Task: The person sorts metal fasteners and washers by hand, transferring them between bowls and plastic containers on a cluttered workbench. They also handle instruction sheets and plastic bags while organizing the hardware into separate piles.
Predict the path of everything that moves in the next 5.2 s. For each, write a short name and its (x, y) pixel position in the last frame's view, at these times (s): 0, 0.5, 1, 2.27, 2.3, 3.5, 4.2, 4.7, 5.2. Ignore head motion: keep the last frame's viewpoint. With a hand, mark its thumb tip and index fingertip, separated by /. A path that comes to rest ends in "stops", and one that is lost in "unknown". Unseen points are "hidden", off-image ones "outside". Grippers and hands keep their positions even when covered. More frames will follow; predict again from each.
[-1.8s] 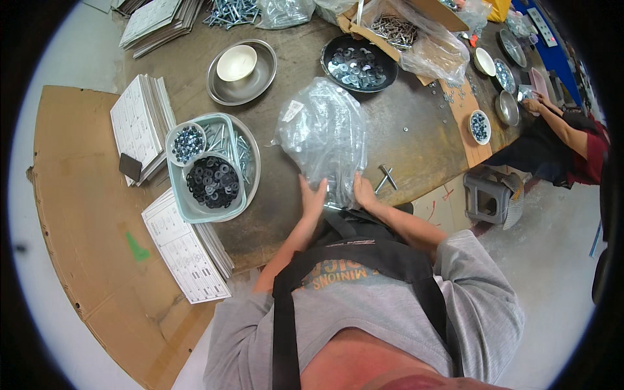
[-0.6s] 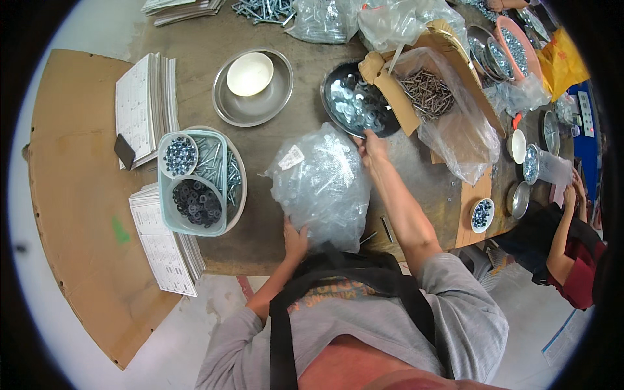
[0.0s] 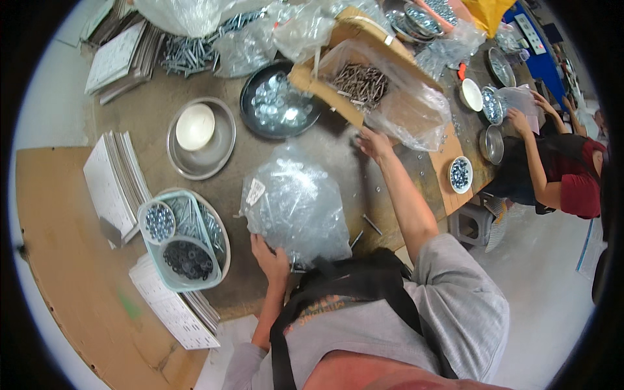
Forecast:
plastic-lined cardboard box of bolts: (369, 86) (371, 79) (418, 94) (397, 91) stops
long silver bolt: hidden hidden hidden (341, 147) (343, 146) hidden (223, 225) (241, 216) (234, 251)
left hand: (282, 245)/(257, 235) (348, 128)/(328, 126) (400, 132)/(402, 133) (283, 253)/(293, 257) (289, 257)/(299, 260) (181, 203)/(180, 198) (215, 236)/(216, 230) (192, 197)/(188, 198) (226, 253)/(233, 238)
right hand: (362, 128)/(362, 128) (388, 111)/(392, 107) (456, 115)/(459, 112) (348, 153)/(348, 150) (345, 157)/(346, 157) (336, 264)/(334, 257) (217, 228)/(211, 225) (247, 227)/(246, 215) (254, 256)/(244, 250)

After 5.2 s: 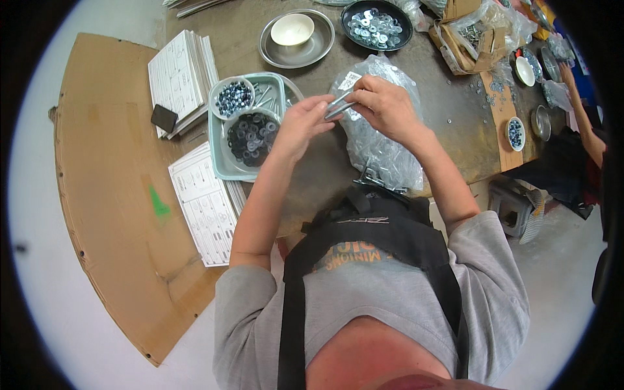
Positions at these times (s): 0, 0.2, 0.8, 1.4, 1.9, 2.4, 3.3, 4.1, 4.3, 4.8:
large clear plastic bag of bolts: (382, 132) (382, 132) (382, 132) (382, 132) (376, 114) (373, 118) (397, 116) (386, 119) stops
long silver bolt: (340, 98) (352, 116) (288, 77) hidden hidden hidden hidden hidden hidden hidden
long silver bolt: (339, 111) (346, 127) hidden hidden hidden hidden hidden hidden hidden hidden
pair of silver bolts: hidden hidden hidden (430, 154) hidden hidden hidden (363, 59) stops
left hand: (325, 105)/(332, 100) (338, 123)/(349, 113) (280, 93)/(285, 76) (376, 191)/(361, 195) (387, 161)/(377, 178) (381, 163)/(371, 176) (367, 98)/(348, 96) (355, 150)/(356, 155) (380, 194)/(381, 199) (401, 200)/(400, 204)
right hand: (359, 108)/(353, 97) (366, 118)/(361, 101) (401, 122)/(408, 92) (431, 161)/(438, 162) (398, 157)/(394, 160) (347, 71)/(357, 69) (447, 95)/(448, 106) (441, 155)/(441, 156) (445, 151)/(446, 152) (429, 108)/(428, 118)

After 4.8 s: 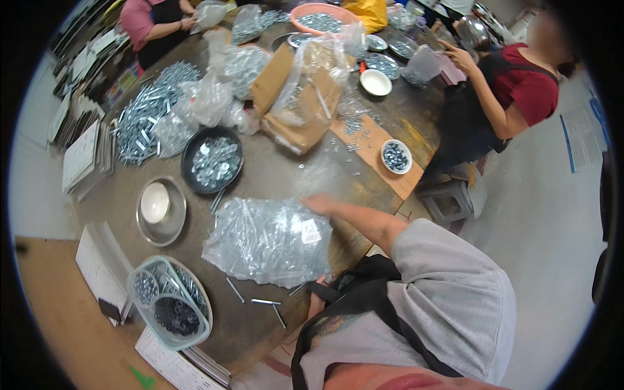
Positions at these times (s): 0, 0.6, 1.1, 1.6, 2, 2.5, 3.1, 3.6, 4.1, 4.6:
large clear plastic bag of bolts: (270, 240) (259, 253) (264, 236) (265, 240) (267, 233) (262, 244) (262, 243) (262, 240) (270, 240) (260, 278)
left hand: (329, 288)/(331, 291) (280, 324)/(283, 324) (299, 309)/(302, 308) (303, 300)/(307, 303) (305, 296)/(307, 297) (207, 358)/(213, 356) (286, 315)/(289, 315) (295, 320)/(298, 318) (300, 309)/(302, 311) (250, 349)/(251, 342)
right hand: (301, 200)/(308, 206) (308, 253)/(314, 252) (346, 235)/(351, 238) (337, 242)/(345, 246) (339, 238)/(348, 239) (332, 247)/(340, 244) (331, 249)/(338, 245) (335, 249)/(342, 246) (344, 243)/(352, 244) (324, 235)/(354, 237)

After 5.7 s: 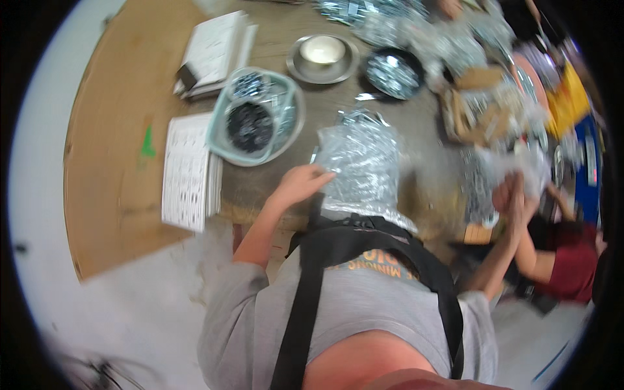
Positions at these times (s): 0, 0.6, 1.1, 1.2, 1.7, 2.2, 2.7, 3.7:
small clear plastic bag of fasteners: (499, 180) (357, 141) (313, 110) (311, 96) (262, 42) (260, 60) stops
white bowl of silver washers: hidden hidden hidden hidden (528, 159) (528, 159) (472, 181) (299, 85)
left hand: (329, 179)/(320, 177) (371, 166)/(368, 140) (328, 101)/(329, 110) (323, 78)/(325, 88) (266, 39)/(260, 42) (240, 45)/(231, 33) (473, 173)/(473, 169) (280, 89)/(289, 88)
right hand: (515, 175)/(509, 177) (344, 158)/(346, 135) (344, 163)/(356, 117) (361, 164)/(378, 133) (385, 187)/(400, 175) (451, 203)/(447, 196) (461, 203)/(455, 192) (324, 107)/(322, 100)

